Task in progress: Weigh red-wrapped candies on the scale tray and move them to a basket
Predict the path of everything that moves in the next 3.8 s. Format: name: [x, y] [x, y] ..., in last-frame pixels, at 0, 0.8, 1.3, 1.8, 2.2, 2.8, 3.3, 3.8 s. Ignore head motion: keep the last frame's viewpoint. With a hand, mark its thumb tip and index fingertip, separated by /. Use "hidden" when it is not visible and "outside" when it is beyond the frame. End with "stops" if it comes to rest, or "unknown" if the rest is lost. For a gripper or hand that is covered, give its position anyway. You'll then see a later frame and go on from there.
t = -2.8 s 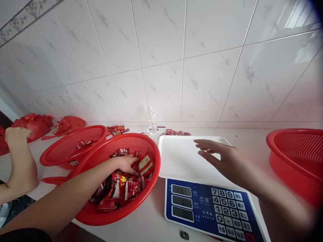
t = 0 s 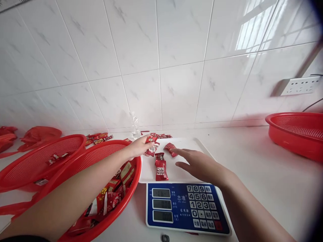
red candy packet: [171, 149] [171, 156] stops
small red candy: [151, 138] [159, 143] stops
shiny red candy with gold label: hidden hidden hidden hidden hidden [117, 148] [153, 168] [155, 175]
left hand: [156, 143]/[156, 142] [145, 148]/[149, 143] [111, 176]/[113, 167] unknown
right hand: [177, 162]/[169, 150] [178, 160]/[169, 157] [176, 162]/[169, 155] [177, 162]/[170, 154] [165, 173]/[157, 164] [164, 162]/[157, 159] [166, 167]/[164, 163] [179, 157]/[176, 157]

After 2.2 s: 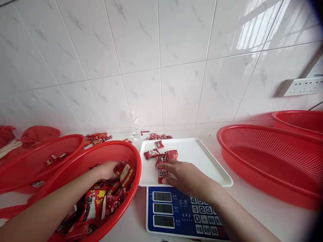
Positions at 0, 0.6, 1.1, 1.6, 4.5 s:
shiny red candy with gold label: hidden [116, 150] [154, 171] [155, 178] [186, 222]
left hand: [119, 177]/[122, 171] [125, 151]/[124, 144] [165, 174]/[159, 156] [159, 179]/[158, 172] [182, 229]/[191, 221]
right hand: [166, 176]/[157, 167] [165, 165]/[158, 161] [168, 172]/[166, 166] [181, 160]/[177, 159] [198, 159]/[195, 143]

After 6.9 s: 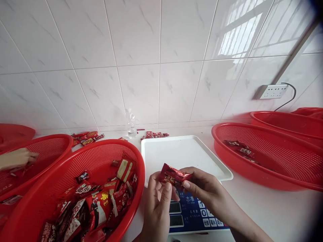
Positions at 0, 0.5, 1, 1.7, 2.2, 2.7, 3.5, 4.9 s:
shiny red candy with gold label: [174, 176] [175, 180] [179, 186] [178, 186] [172, 157] stops
red and tan wafer packet: [125, 170] [125, 170] [125, 170] [125, 170] [125, 170] [125, 170] [122, 163] [160, 152]
left hand: [168, 180]/[169, 175] [172, 182]/[166, 172] [177, 186]/[167, 175] [169, 185]/[164, 174] [198, 227]/[194, 203] [117, 212]/[123, 186] [128, 159]/[123, 150] [122, 158]/[123, 151]
right hand: [182, 180]/[175, 177] [193, 182]/[183, 179] [195, 181]/[192, 184] [190, 178]/[186, 175] [186, 183]/[176, 177] [182, 187]/[174, 178] stops

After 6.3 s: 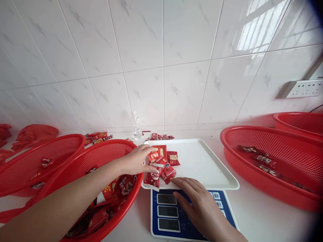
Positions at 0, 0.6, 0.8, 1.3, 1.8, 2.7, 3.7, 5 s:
red and tan wafer packet: [159, 152] [160, 147] [160, 151] [163, 163] stops
red and white candy packet: [153, 177] [164, 172] [166, 163] [184, 167] stops
red candy packet with white stripe: [167, 172] [175, 164] [180, 154] stops
left hand: [158, 171]/[157, 152] [175, 171]/[169, 148] [173, 159]/[165, 146] [171, 160]/[168, 146] [139, 153]/[139, 154] [164, 151]/[163, 153] unknown
right hand: [177, 190]/[169, 180] [177, 191]/[169, 183] [178, 190]/[169, 183] [178, 190]/[170, 185] [178, 190]/[172, 186] [184, 189]/[177, 186] [181, 195]/[174, 190] [182, 193]/[172, 190]

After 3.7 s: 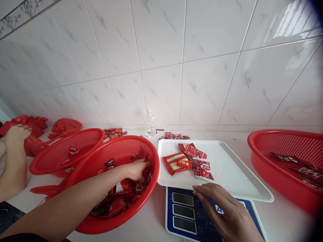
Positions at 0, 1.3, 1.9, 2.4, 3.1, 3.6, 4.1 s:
red and tan wafer packet: [177, 163] [177, 163] [181, 162] [184, 161] [187, 163] [125, 126] hidden
small bright red candy: hidden hidden [191, 161] [265, 201] [259, 210] [248, 208] [244, 209]
right hand: [201, 197]/[193, 190] [203, 195]/[192, 190] [205, 193]/[204, 172] [247, 187]/[254, 193] [242, 196]/[235, 194] [230, 198]/[225, 191] [226, 199]/[220, 193]

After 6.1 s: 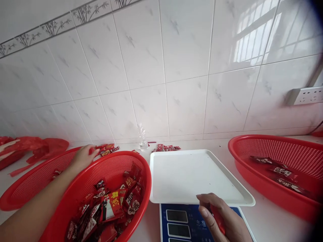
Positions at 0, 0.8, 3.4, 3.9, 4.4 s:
small bright red candy: hidden [168, 183] [163, 176] stops
left hand: [100, 150]/[98, 151] [170, 191]/[169, 189] [160, 161]/[163, 161] unknown

